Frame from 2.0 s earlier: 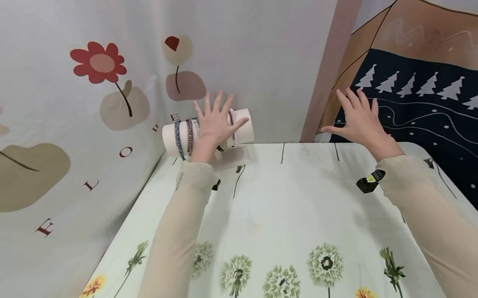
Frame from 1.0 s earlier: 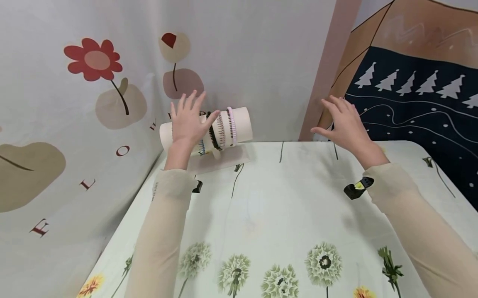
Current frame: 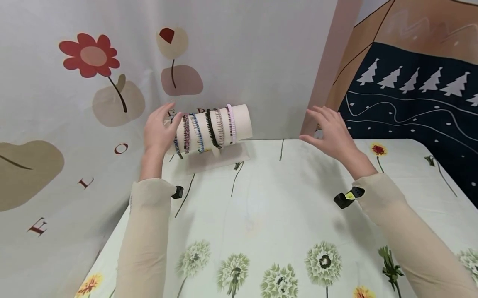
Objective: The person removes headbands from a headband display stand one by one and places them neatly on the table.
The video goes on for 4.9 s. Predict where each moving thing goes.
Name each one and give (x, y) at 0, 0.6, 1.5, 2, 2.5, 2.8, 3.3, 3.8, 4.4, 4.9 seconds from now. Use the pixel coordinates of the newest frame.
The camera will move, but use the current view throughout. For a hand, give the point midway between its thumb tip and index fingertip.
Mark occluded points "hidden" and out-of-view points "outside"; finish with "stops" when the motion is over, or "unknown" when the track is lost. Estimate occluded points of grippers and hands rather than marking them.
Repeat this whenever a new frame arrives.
left hand: (170, 107) (157, 119) (158, 123) (156, 124) (157, 124) (158, 123) (155, 128) (156, 138) stops
right hand: (298, 123) (290, 131) (261, 137) (247, 143) (238, 144) (236, 145) (236, 143) (235, 141) (231, 139) (235, 137)

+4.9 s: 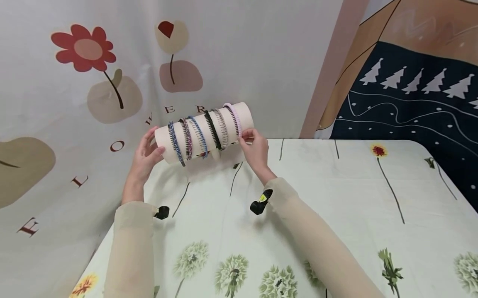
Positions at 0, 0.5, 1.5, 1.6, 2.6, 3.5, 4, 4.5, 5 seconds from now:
lilac headband with black teeth: (236, 120) (239, 118) (247, 114) (248, 114) (254, 115) (261, 113) (264, 116) (268, 124) (269, 131)
right hand: (234, 136) (238, 134) (248, 129) (250, 129) (260, 123) (271, 119) (274, 122) (277, 130) (280, 135)

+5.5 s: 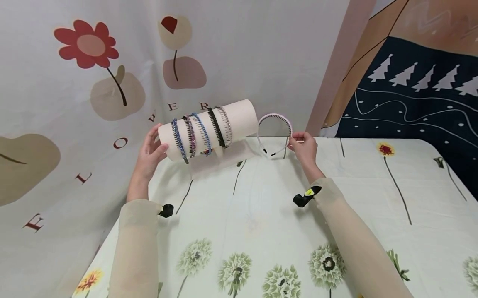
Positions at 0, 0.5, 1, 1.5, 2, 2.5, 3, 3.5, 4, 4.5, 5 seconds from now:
lilac headband with black teeth: (275, 135) (275, 139) (276, 141) (276, 144) (276, 148) stops
right hand: (286, 137) (286, 140) (287, 141) (287, 144) stops

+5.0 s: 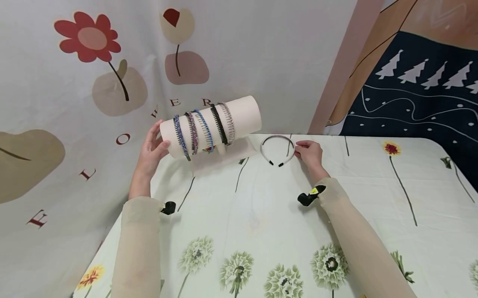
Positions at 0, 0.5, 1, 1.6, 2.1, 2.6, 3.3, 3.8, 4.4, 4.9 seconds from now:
right hand: (291, 145) (290, 144) (289, 143) (284, 143) (281, 145) (276, 146) (269, 148) (263, 148) (258, 149) (253, 149)

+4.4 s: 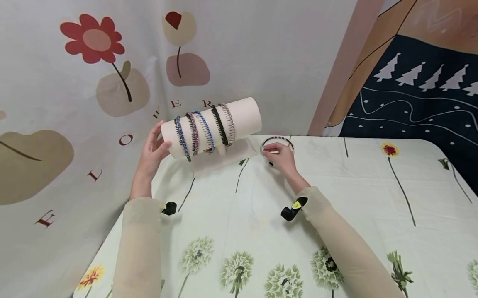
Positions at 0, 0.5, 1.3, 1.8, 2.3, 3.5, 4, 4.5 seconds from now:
pale pink beaded wire headband: (229, 123) (229, 123) (229, 123) (229, 123) (229, 123) (238, 118) (245, 116) (250, 114)
right hand: (258, 150) (253, 150) (242, 148) (231, 146) (225, 143) (237, 137) (244, 136) (251, 133)

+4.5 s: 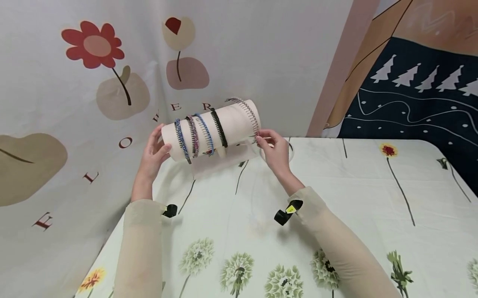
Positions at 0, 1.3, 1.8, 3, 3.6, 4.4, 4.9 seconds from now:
pale pink beaded wire headband: (249, 116) (258, 110) (265, 111) (275, 120) (283, 122) (293, 125) (298, 128)
right hand: (250, 135) (266, 126) (276, 127) (292, 128) (301, 126) (312, 126) (317, 126)

